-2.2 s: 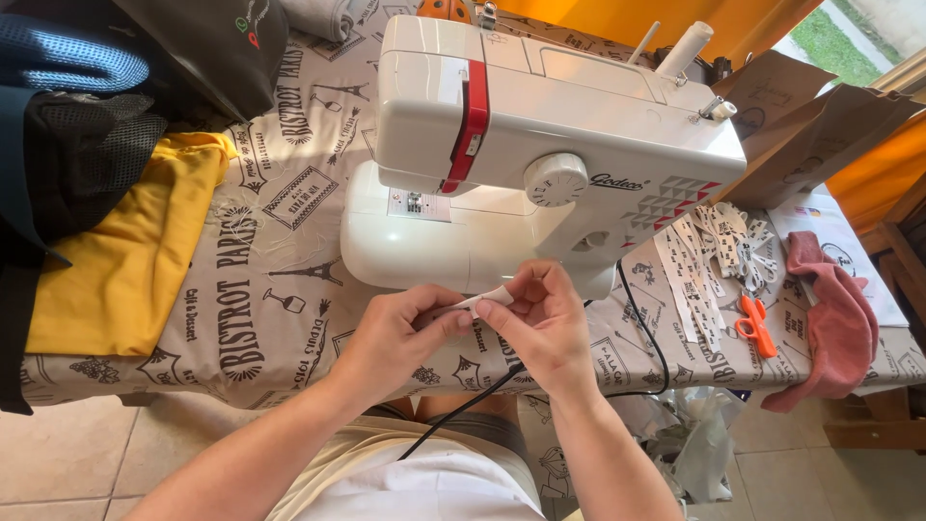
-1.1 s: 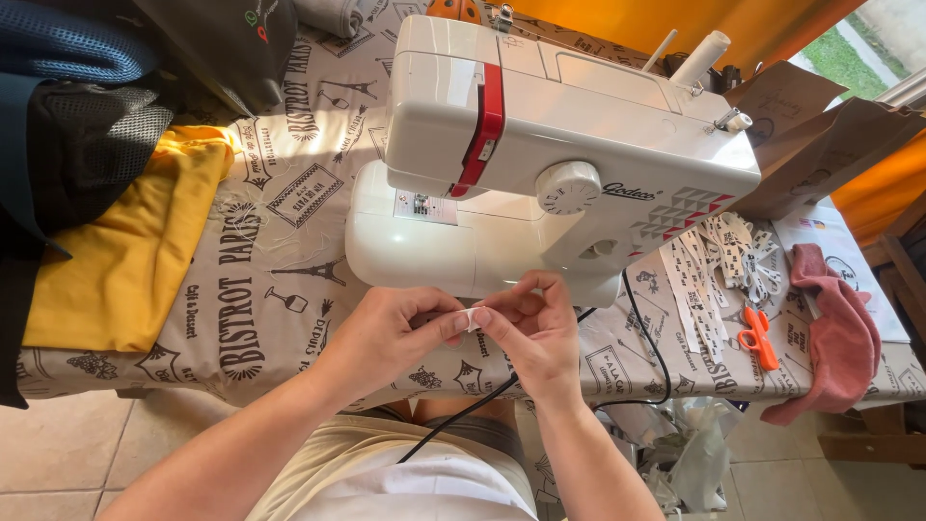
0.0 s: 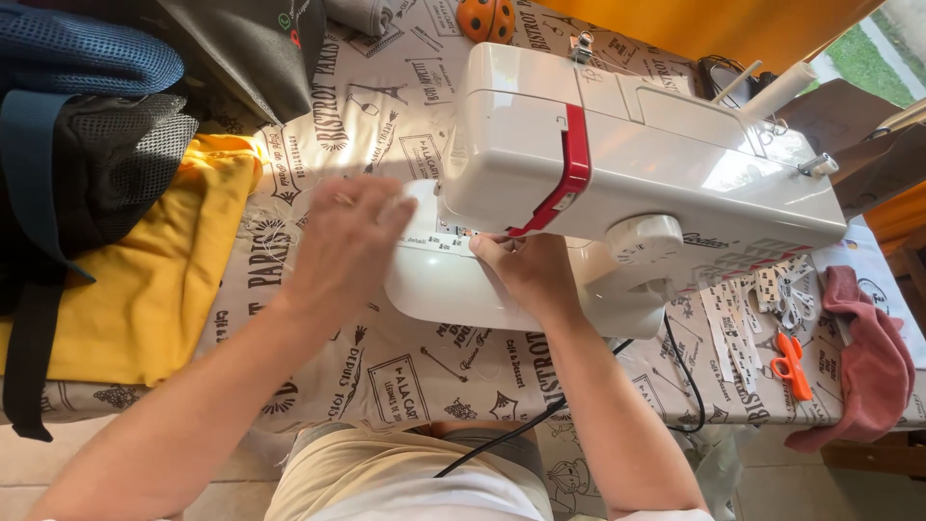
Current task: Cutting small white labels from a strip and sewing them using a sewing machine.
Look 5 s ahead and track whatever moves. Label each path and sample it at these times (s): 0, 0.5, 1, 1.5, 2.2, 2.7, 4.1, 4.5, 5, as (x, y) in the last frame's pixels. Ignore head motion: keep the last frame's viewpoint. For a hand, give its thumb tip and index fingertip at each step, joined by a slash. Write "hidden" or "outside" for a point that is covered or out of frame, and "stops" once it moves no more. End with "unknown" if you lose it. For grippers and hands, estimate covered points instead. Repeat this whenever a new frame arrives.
white printed label strip: (441, 243) (431, 234) (418, 225) (419, 225) (413, 224) stops
left hand: (402, 219)/(406, 210) (458, 283)/(458, 258) (461, 270)/(459, 244) stops
right hand: (475, 232)/(484, 251) (475, 238)/(489, 272) (510, 224)/(506, 244) (506, 234)/(506, 242) (865, 215)/(861, 189) (798, 244)/(813, 202) (630, 304)/(642, 292) (633, 307)/(637, 295) (594, 293)/(603, 287)

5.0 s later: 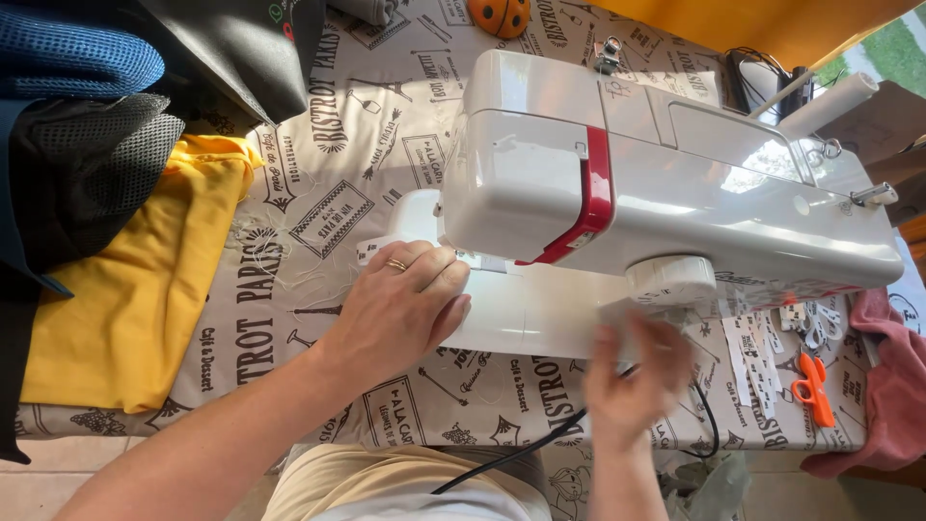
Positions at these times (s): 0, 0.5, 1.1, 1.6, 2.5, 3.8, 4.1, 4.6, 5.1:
white printed label strip: (412, 245) (417, 242) (413, 235) (407, 231) (409, 229) hidden hidden (305, 251) (312, 293)
orange thread snips: (812, 388) (812, 388) (812, 388) (812, 388) (812, 388) (812, 388) (812, 388) (812, 388) (826, 365)
left hand: (464, 295)/(465, 267) (468, 293)/(463, 266) (468, 297)/(457, 262) (467, 298)/(451, 258) (467, 300)/(452, 260) (425, 239)/(414, 239) (424, 213)/(429, 219) (308, 206)/(297, 190) (311, 258)/(311, 258)
right hand: (610, 324)/(621, 317) (478, 289)/(477, 256) (513, 298)/(508, 271) (650, 336)/(673, 327) (663, 335)/(664, 321) (587, 400)/(586, 364) (716, 421)/(721, 395) (747, 366)/(742, 360) (820, 368)/(836, 361)

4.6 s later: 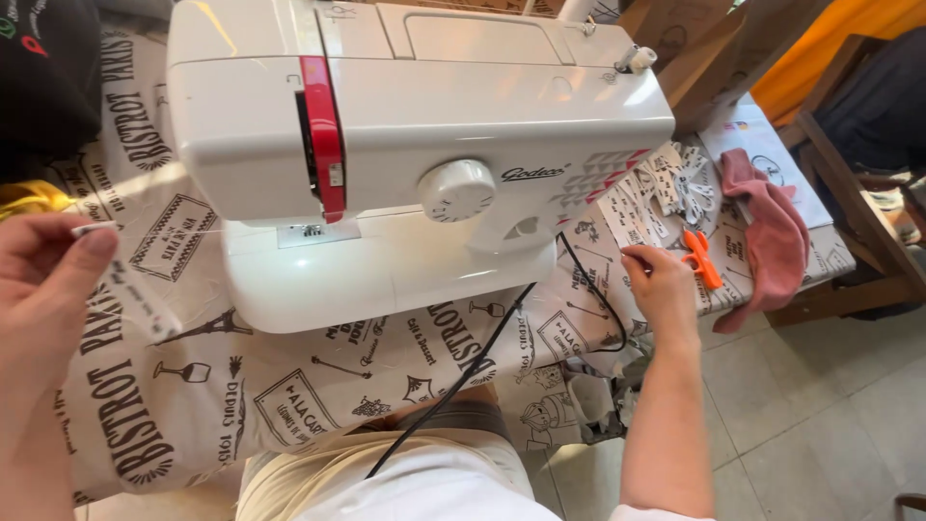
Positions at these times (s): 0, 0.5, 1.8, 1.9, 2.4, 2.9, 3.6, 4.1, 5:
white printed label strip: (127, 282) (128, 323) (146, 348) (200, 357) (267, 387) (287, 361) (316, 361) (314, 350) (321, 351)
orange thread snips: (700, 259) (705, 236) (257, 315) (294, 331) (329, 341) (350, 389) (381, 360) stops
left hand: (108, 234)/(90, 221) (108, 287)/(116, 287) (168, 338)/(143, 345) (215, 375)/(202, 388) (248, 391)/(273, 364) (286, 373)/(300, 374) (317, 379)/(325, 377) (306, 373)/(322, 356) (314, 371)/(327, 354)
right hand: (627, 259)/(623, 254) (700, 240)/(712, 230) (229, 339)/(253, 274) (251, 352)/(257, 314) (289, 365)/(302, 346) (306, 381)/(342, 374) (348, 355)/(379, 341) (352, 381)/(365, 330) (329, 381)/(357, 342)

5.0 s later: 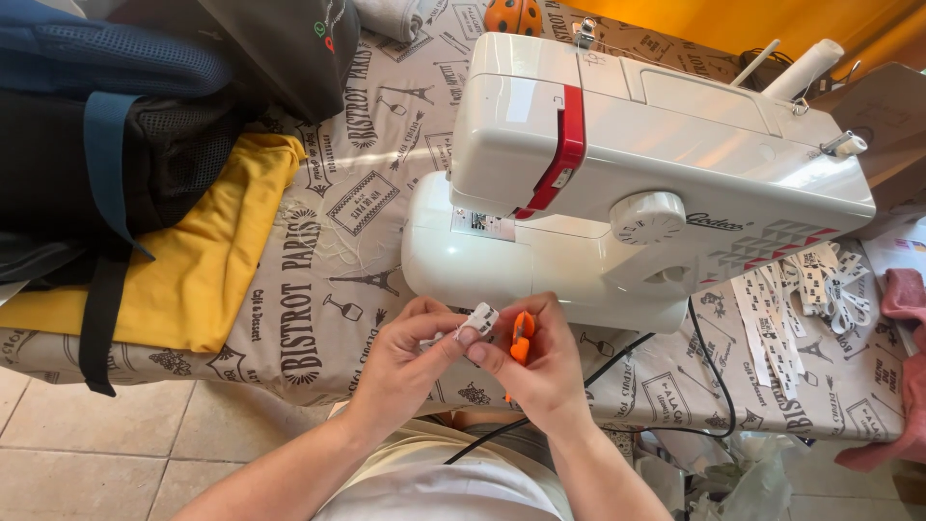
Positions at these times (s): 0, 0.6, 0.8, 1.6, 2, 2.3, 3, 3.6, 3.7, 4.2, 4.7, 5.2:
white printed label strip: (477, 321) (476, 325) (476, 347) (469, 375) (472, 367) (477, 360) (475, 337) (486, 335) (486, 334) (485, 333) (486, 333) (480, 347)
orange thread snips: (519, 343) (558, 331) (531, 360) (498, 377) (498, 371) (523, 353) (523, 358) (519, 352) (520, 352) (516, 351) stops
left hand: (470, 334)/(481, 325) (466, 333)/(472, 323) (447, 340)/(468, 334) (429, 349)/(463, 357) (452, 350)/(464, 347) (453, 344)/(467, 343) (472, 340)/(483, 347) (478, 349)/(487, 351) (478, 346)/(487, 349) (478, 348)/(485, 350) (476, 349)/(484, 345) (466, 346)/(480, 346)
right hand: (475, 348)/(507, 324) (537, 336)/(565, 302) (534, 364)/(518, 351) (481, 385)/(483, 370) (480, 379)/(486, 362) (507, 381)/(514, 336) (499, 363)/(517, 327) (501, 356)/(515, 333) (500, 358)/(516, 328) (496, 358)/(513, 331) (494, 358)/(504, 328) (490, 360)/(504, 323)

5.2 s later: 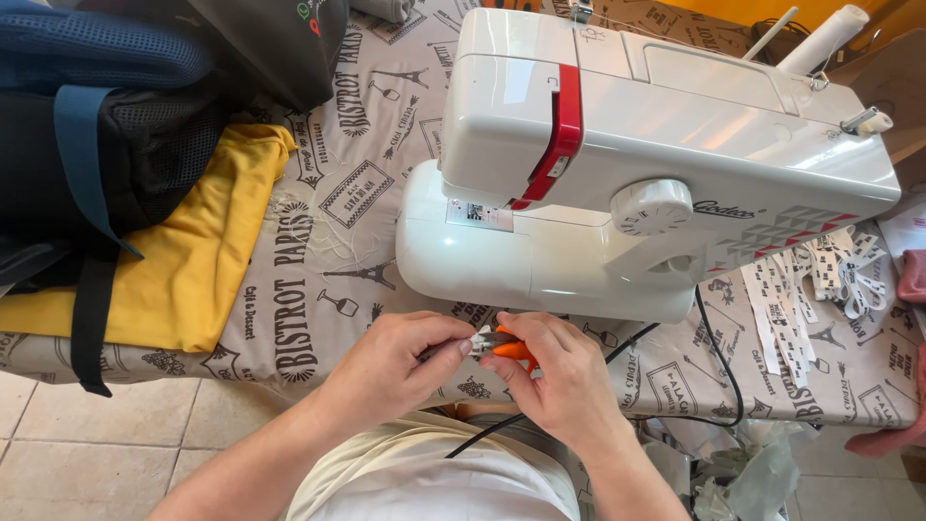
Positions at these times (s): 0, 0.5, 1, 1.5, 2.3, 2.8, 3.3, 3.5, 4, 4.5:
white printed label strip: (477, 344) (472, 356) (472, 350) (475, 350) (476, 320) (476, 326) (475, 327) (477, 327) (484, 327) (486, 324)
orange thread snips: (508, 346) (504, 349) (508, 345) (503, 345) (518, 345) (512, 345) (527, 340) (517, 345) stops
left hand: (462, 344)/(477, 344) (451, 349)/(468, 360) (459, 343)/(467, 354) (453, 341)/(470, 355) (466, 322)/(475, 324) (471, 332)/(487, 334) (470, 329)/(481, 336) (472, 330)/(485, 336) stops
right hand: (488, 357)/(502, 319) (483, 365)/(495, 329) (493, 357)/(504, 326) (487, 359)/(498, 329) (493, 354)/(519, 318) (492, 353)/(510, 320) (508, 346)/(524, 317) (494, 352)/(515, 316) stops

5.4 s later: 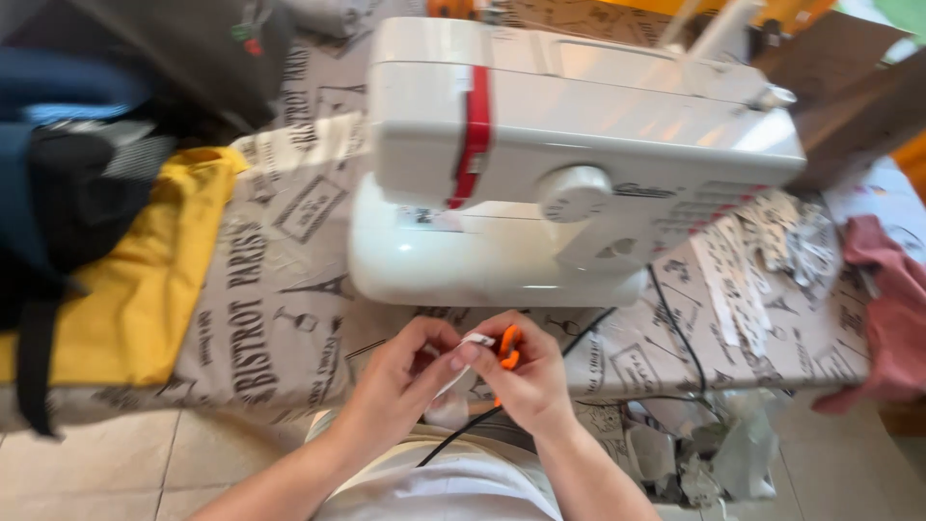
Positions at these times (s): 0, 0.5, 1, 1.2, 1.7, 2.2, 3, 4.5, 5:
white printed label strip: (470, 352) (784, 279) hidden hidden hidden hidden hidden hidden hidden
orange thread snips: (508, 352) outside (884, 269) (836, 264) (803, 318) stops
white printed label strip: hidden hidden hidden hidden (783, 226) (824, 268) (566, 392) (437, 432) (457, 408)
left hand: (463, 358)/(458, 351) (451, 427)/(466, 410) (413, 383)/(395, 385) (435, 380)/(450, 374) (447, 379)/(460, 375) (363, 187)/(370, 188) (513, 342)/(522, 306) (432, 439)/(435, 457) (443, 425)/(468, 416)
right hand: (467, 349)/(474, 341) (824, 260)/(840, 262) (821, 266)/(845, 272) (782, 261)/(796, 260) (833, 237)/(831, 228) (915, 231)/(911, 229) (599, 388)/(588, 361) (769, 164)/(755, 143) (824, 198)/(835, 154)

